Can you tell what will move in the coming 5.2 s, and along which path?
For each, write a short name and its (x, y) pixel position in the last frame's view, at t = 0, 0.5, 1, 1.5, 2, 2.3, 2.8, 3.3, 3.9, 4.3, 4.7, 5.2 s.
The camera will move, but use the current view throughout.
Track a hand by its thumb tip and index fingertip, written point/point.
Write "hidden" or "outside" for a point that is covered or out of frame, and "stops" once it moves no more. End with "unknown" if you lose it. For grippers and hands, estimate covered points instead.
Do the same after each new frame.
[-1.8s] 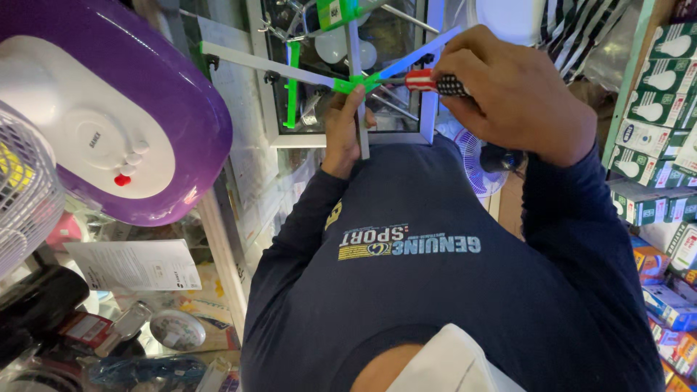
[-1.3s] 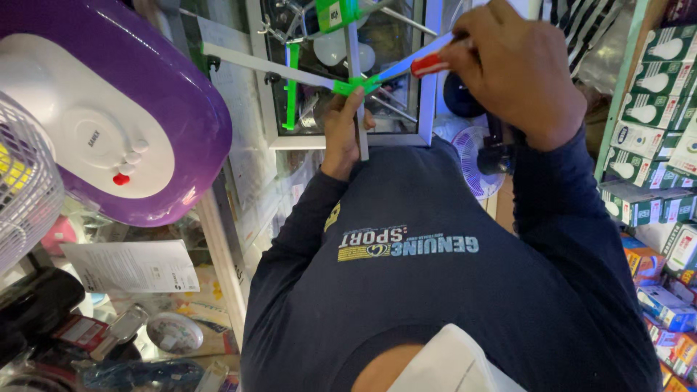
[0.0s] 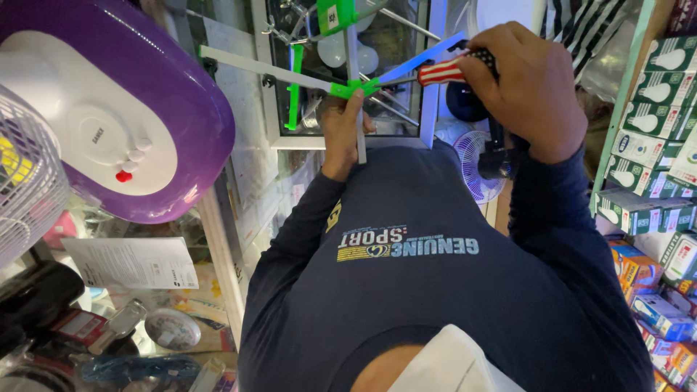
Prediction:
silver TV antenna with green plastic fittings: (352, 52) (350, 54) (353, 54) (356, 72) (356, 77) (356, 79) (357, 76) (363, 64) (385, 25) (384, 51) (362, 89) (336, 74)
screwdriver with American flag handle: (441, 72) (573, 53) (457, 97) (389, 62) (390, 74) (387, 86) (384, 78) (393, 86) stops
left hand: (359, 91)/(362, 93) (365, 91)/(373, 91) (369, 95)/(374, 88) (372, 98)/(370, 88) (370, 97)/(368, 89) (371, 96)/(369, 93) (372, 98)/(371, 93) (377, 99)/(374, 93) (402, 87)/(399, 83) (398, 93)/(396, 88) (373, 110)/(372, 95) (341, 89)/(343, 75)
right hand: (462, 58)/(474, 46) (575, 92)/(568, 61) (473, 117)/(470, 101) (404, 94)/(410, 64) (413, 104)/(412, 82) (400, 123)/(399, 113) (396, 122)/(396, 113) (456, 84)/(456, 83) (477, 19)/(481, 17) (444, 94)/(445, 98) (402, 161)/(394, 162) (297, 140)/(290, 128)

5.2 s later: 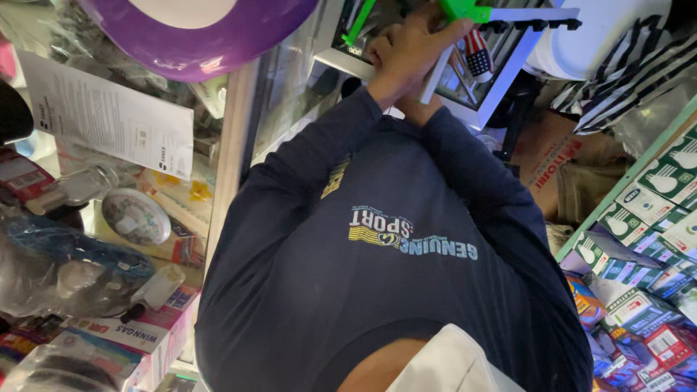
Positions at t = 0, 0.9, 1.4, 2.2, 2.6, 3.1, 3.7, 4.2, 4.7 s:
silver TV antenna with green plastic fittings: (463, 9) (453, 15) (452, 16) (454, 16) (454, 17) (452, 18) (453, 20) (445, 16) (444, 15)
left hand: (464, 27)/(465, 15) (453, 34)/(453, 22) (450, 35)/(454, 24) (449, 37)/(454, 24) (449, 38)/(455, 25) (450, 36)/(454, 26) (451, 40)/(455, 30) (444, 38)/(448, 30) (442, 38)/(446, 26)
right hand: (372, 69)/(373, 51) (368, 69)/(365, 58) (365, 76)/(369, 54) (368, 74)/(369, 52) (374, 78)/(369, 55) (384, 82)/(383, 60) (387, 93)/(384, 82) (460, 90)/(460, 80) (462, 44)/(470, 7)

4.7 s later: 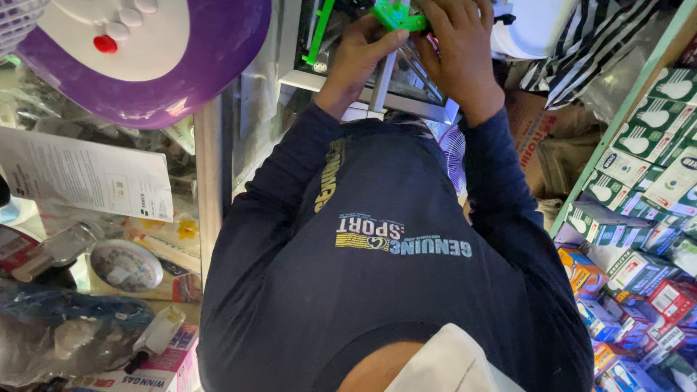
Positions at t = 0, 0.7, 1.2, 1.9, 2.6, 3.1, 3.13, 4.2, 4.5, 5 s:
silver TV antenna with green plastic fittings: (400, 13) (400, 11) (401, 13) (404, 6) outside outside outside (539, 192) (512, 221) (489, 239)
left hand: (402, 36)/(405, 23) (388, 25)/(400, 30) (396, 26)/(399, 21) (387, 54)/(403, 34) (423, 69)/(414, 10) (485, 110)/(481, 59) (491, 115)/(489, 65) (496, 281)/(504, 212) (481, 291)/(503, 256) (451, 267)/(483, 277)
right hand: (423, 39)/(423, 2) (421, 28)/(418, 11) (423, 30)/(420, 13) (425, 32)/(419, 12) (450, 30)/(451, 2) (547, 22)/outside (549, 26)/outside (486, 206)/(481, 198) (481, 232)/(488, 208) (486, 250)/(495, 233)

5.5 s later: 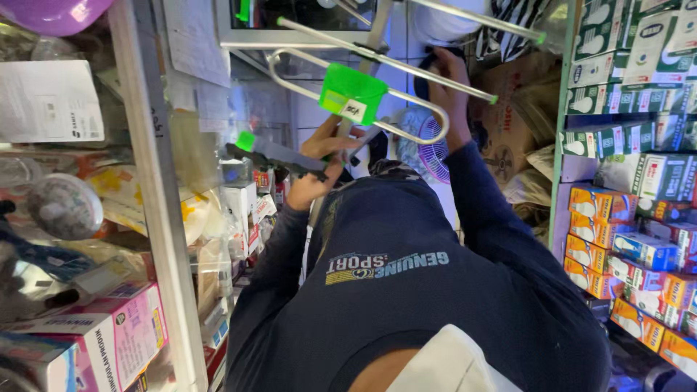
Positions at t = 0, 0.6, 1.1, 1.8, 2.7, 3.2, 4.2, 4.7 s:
silver TV antenna with green plastic fittings: (353, 93) (292, 39) outside outside outside outside outside outside
left hand: (336, 153)/(356, 144) (292, 110)/(305, 89) (267, 65)/(281, 39) (267, 54)/(286, 27) (253, 36)/(272, 21) (255, 42)/(274, 19) (262, 42)/(283, 21) (261, 46)/(279, 16)
right hand: (434, 70)/(438, 53) outside outside outside outside outside outside outside

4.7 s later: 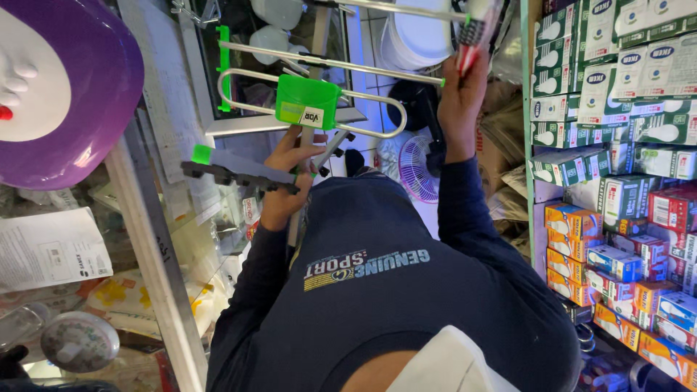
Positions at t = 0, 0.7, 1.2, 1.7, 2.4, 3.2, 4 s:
silver TV antenna with green plastic fittings: (307, 101) (308, 103) (312, 102) (324, 111) (317, 127) (304, 126) (321, 134)
screwdriver with American flag handle: (470, 49) (481, 55) (473, 88) (486, 72) outside outside outside
left hand: (305, 170)/(323, 147) (307, 173)/(322, 151) (309, 170)/(327, 148) (326, 168)/(336, 153) (321, 178)/(329, 166) (302, 179)/(321, 168) (317, 196)/(331, 178)
right hand: (459, 60)/(476, 44) (452, 68)/(468, 51) (432, 95)/(440, 88) (462, 78)/(476, 62) outside outside outside

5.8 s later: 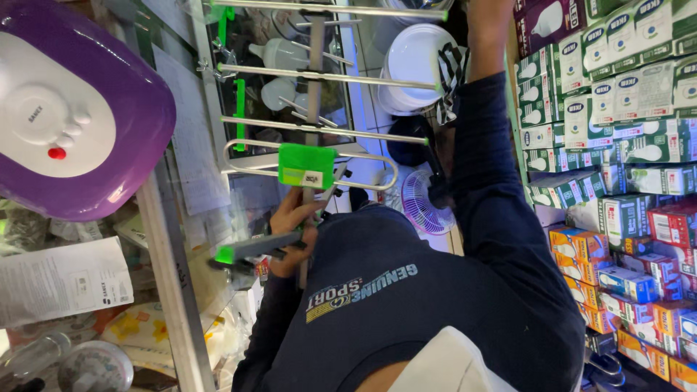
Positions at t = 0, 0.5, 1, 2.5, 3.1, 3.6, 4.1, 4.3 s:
silver TV antenna with green plastic fittings: (307, 164) (316, 166) (312, 168) (316, 164) (312, 180) (305, 180) (309, 179) (324, 180)
screwdriver with American flag handle: hidden (504, 10) (511, 29) (459, 52) (514, 19) hidden hidden hidden
left hand: (309, 212)/(322, 201) (310, 219)/(325, 202) (306, 221)/(324, 203) (318, 218)/(327, 198) (313, 230)/(319, 213) (308, 231)/(315, 215) (310, 239)/(317, 216) (319, 240)/(327, 217)

